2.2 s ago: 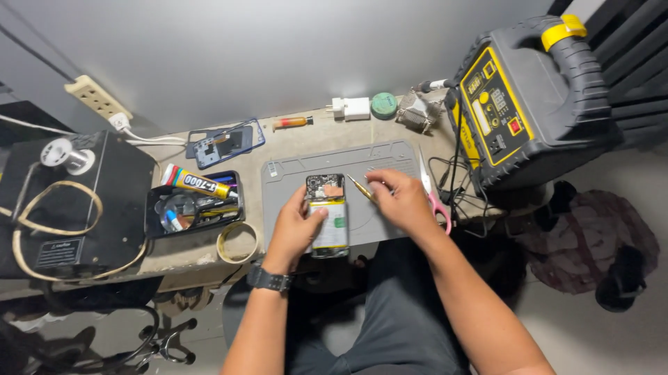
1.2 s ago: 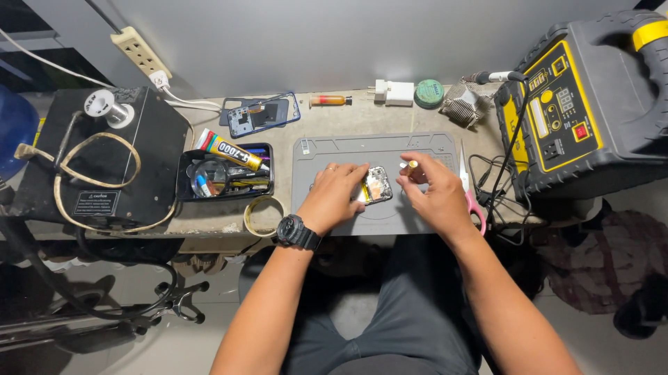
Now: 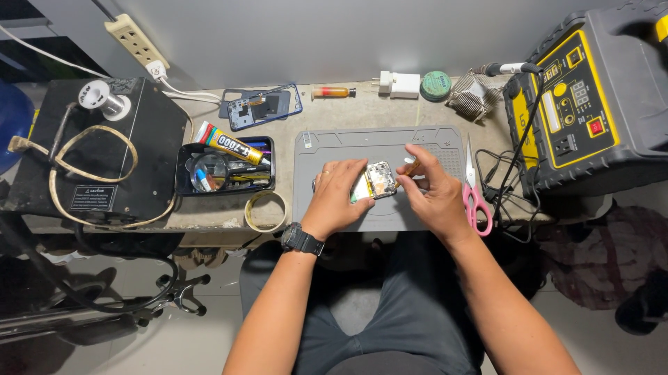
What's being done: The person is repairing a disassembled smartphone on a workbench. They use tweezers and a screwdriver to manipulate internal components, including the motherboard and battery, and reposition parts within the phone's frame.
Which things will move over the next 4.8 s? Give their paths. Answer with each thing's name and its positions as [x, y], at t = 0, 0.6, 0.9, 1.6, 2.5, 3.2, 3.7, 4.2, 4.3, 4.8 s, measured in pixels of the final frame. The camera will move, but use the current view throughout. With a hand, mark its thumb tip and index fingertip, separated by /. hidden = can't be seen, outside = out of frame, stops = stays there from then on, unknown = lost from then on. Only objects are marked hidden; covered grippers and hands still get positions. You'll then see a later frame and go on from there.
opened smartphone with exposed battery: [360, 184] [356, 186] [355, 189] [360, 193] [351, 209] stops
gold precision screwdriver: [409, 169] [391, 180] [388, 183] [403, 186] [392, 198] [363, 199] [357, 201] stops
left hand: [371, 205]/[366, 162] [372, 205]/[365, 161] [372, 206]/[365, 162] [374, 207]/[367, 162] [403, 192]/[394, 184] [396, 180]/[360, 196] [369, 184]/[362, 194] [367, 197]/[368, 195] stops
right hand: [402, 176]/[410, 144] [392, 183]/[387, 164] [392, 183]/[385, 160] [402, 181]/[401, 154] [456, 154]/[462, 128] [415, 166]/[419, 166] [402, 208]/[403, 201] [404, 207]/[403, 204] [404, 207]/[403, 204] [414, 189]/[413, 186]

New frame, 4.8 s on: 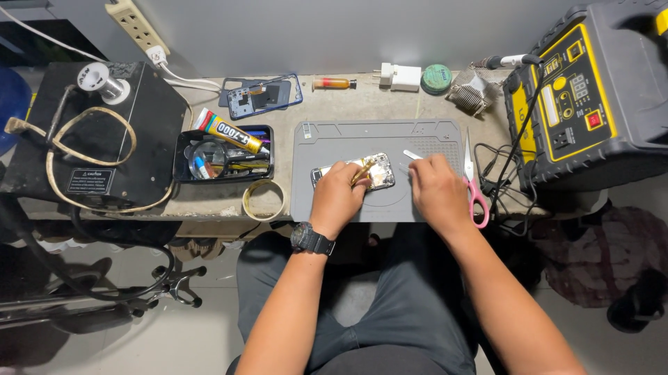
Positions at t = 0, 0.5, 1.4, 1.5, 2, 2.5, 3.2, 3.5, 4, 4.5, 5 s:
gold precision screwdriver: [361, 173] [357, 162] [437, 137] [434, 138] [436, 145] stops
silver tweezers: [414, 156] [414, 156] [414, 156] [414, 156] [414, 156] [442, 157] [423, 155] [423, 155] [420, 154] [437, 152] [411, 180]
left hand: [368, 182]/[366, 179] [361, 169]/[363, 159] [369, 195]/[361, 151] [369, 197]/[360, 154] [368, 197]/[364, 151] [374, 199]/[367, 148] [378, 200]/[369, 149] [383, 197]/[368, 148] [384, 194]/[372, 149] stops
right hand: [414, 172]/[413, 169] [415, 164]/[412, 158] [426, 146]/[422, 134] [424, 146]/[421, 137] [431, 164]/[428, 158] [430, 161]/[432, 156] [400, 162]/[408, 155] [401, 161]/[410, 154] [401, 161]/[411, 155] [420, 163]/[416, 158] [397, 184]/[392, 171]

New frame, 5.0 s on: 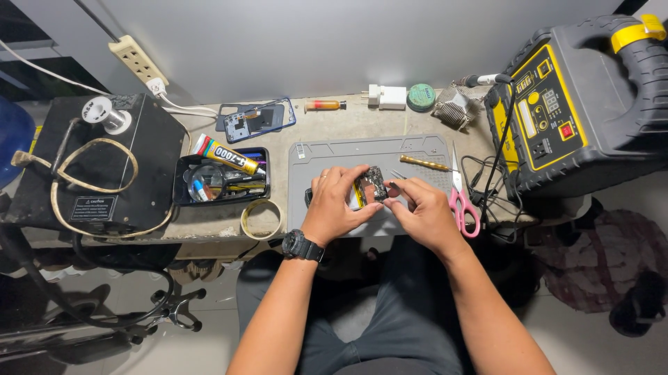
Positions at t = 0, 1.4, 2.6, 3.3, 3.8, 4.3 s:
silver tweezers: [402, 198] [397, 200] [395, 186] [392, 189] hidden hidden
right hand: [390, 200]/[385, 189] [385, 200]/[380, 188] [382, 203]/[372, 166] [381, 204]/[370, 170] [385, 203]/[369, 174] [385, 206]/[374, 179]

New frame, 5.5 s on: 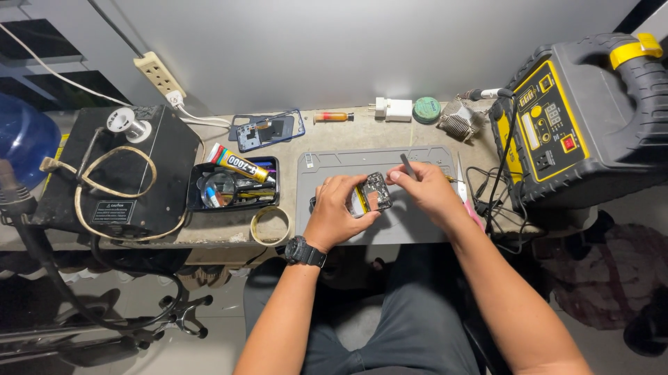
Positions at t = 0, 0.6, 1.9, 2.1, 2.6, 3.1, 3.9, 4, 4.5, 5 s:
opened smartphone with exposed battery: [357, 198] [358, 199] [345, 207] [343, 211] [343, 216] stops
silver tweezers: [408, 167] [398, 170] [400, 177] [395, 178] [384, 190] [370, 199] [358, 205] [358, 204] [359, 209] [381, 194]
phone motherboard with copper shield: [376, 192] [377, 193] [330, 179] [332, 184] [334, 189] stops
left hand: [377, 217]/[366, 179] [376, 219]/[367, 181] [328, 179]/[337, 182] [338, 186]/[340, 187] [344, 195]/[341, 191] stops
right hand: [391, 173]/[388, 171] [381, 185]/[383, 182] [405, 168]/[386, 171] [398, 172]/[386, 176] [373, 193]/[377, 184] [378, 196]/[368, 193] [351, 207]/[348, 200] [350, 207]/[348, 199] [351, 208]/[348, 205] [390, 182]/[371, 183]

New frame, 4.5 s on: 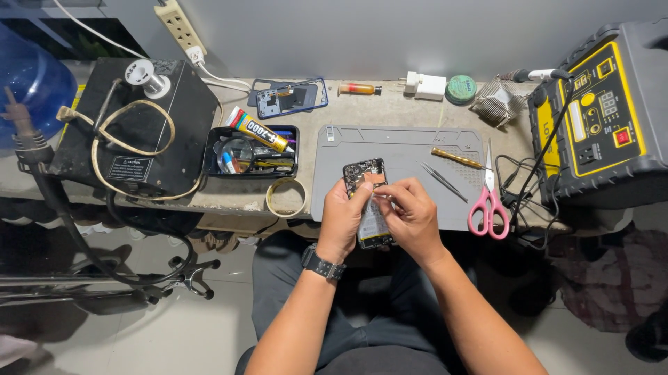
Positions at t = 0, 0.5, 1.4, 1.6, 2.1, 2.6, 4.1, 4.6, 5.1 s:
silver tweezers: [387, 197] [413, 183] [416, 184] [416, 183] [410, 181] [427, 178] [415, 183] [411, 184] hidden
left hand: [369, 181]/[369, 179] [368, 181]/[368, 178] [368, 181]/[367, 178] [371, 181]/[369, 176] [379, 190]/[369, 177] [379, 188]/[370, 176] [385, 182]/[380, 180] [378, 189]/[375, 182] [376, 190]/[375, 183]
right hand: [378, 195]/[376, 192] [424, 172]/[403, 170] [405, 183]/[410, 182] [405, 182]/[411, 180] [404, 181]/[411, 177] [427, 180]/[420, 171] [387, 189]/[388, 169] [384, 190]/[383, 177] [383, 189]/[374, 178]

